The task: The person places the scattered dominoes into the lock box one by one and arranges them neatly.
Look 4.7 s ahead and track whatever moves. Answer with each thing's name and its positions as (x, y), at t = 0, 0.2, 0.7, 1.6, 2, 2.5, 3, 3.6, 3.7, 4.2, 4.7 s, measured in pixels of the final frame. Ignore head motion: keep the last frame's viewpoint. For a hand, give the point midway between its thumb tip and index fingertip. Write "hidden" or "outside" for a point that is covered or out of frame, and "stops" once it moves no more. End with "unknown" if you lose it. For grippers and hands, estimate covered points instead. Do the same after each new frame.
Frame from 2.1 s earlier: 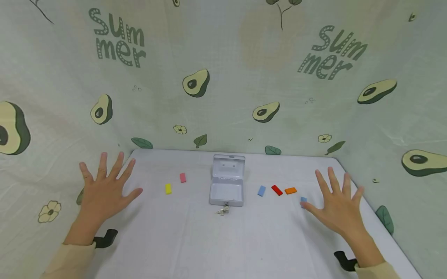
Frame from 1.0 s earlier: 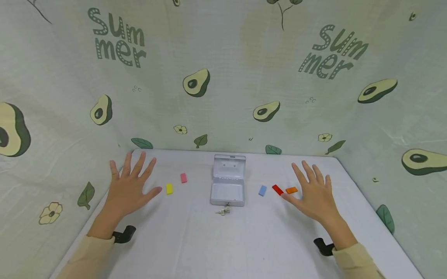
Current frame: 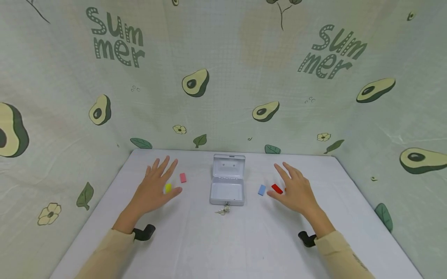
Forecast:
left hand: (178, 176) (183, 177) (194, 179) (208, 182) (211, 185) (213, 186) stops
right hand: (275, 180) (273, 180) (269, 183) (263, 186) (263, 187) (263, 189) stops

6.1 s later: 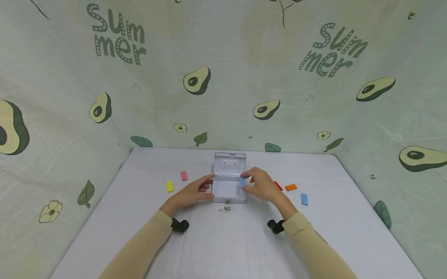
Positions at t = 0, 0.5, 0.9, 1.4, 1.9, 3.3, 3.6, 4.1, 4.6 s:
light blue domino: (242, 182) (237, 184) (233, 185) (230, 187) (228, 187) (222, 188) stops
right hand: (243, 185) (237, 187) (234, 188) (230, 189) (228, 189) (221, 189) (220, 189) stops

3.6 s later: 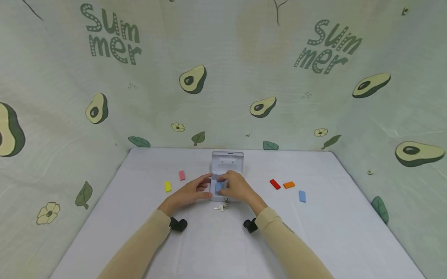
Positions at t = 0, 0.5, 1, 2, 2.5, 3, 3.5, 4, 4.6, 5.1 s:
right hand: (218, 188) (218, 189) (216, 189) (214, 189) (214, 190) (213, 190) (214, 191) (214, 190) (222, 188) (246, 187)

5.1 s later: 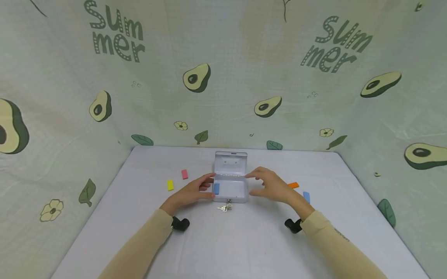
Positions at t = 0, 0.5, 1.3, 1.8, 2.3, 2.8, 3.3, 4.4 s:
red domino: (279, 185) (279, 185) (278, 185) (279, 186) (279, 186) (279, 186) (276, 187) (258, 180)
right hand: (249, 187) (273, 186) (279, 188) (281, 188) (281, 189) (281, 189) (279, 189) (260, 182)

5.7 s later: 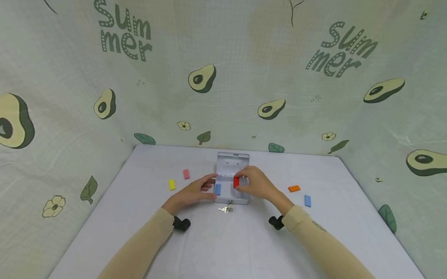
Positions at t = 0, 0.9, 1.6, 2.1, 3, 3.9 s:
red domino: (236, 182) (229, 186) (226, 187) stops
right hand: (236, 185) (229, 189) (226, 190) (224, 192) stops

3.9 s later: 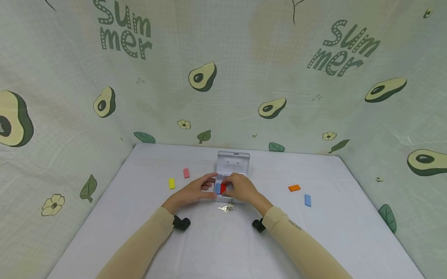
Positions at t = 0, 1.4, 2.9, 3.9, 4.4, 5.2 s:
right hand: (223, 192) (224, 191) (256, 184) (291, 191) (301, 193) (299, 193)

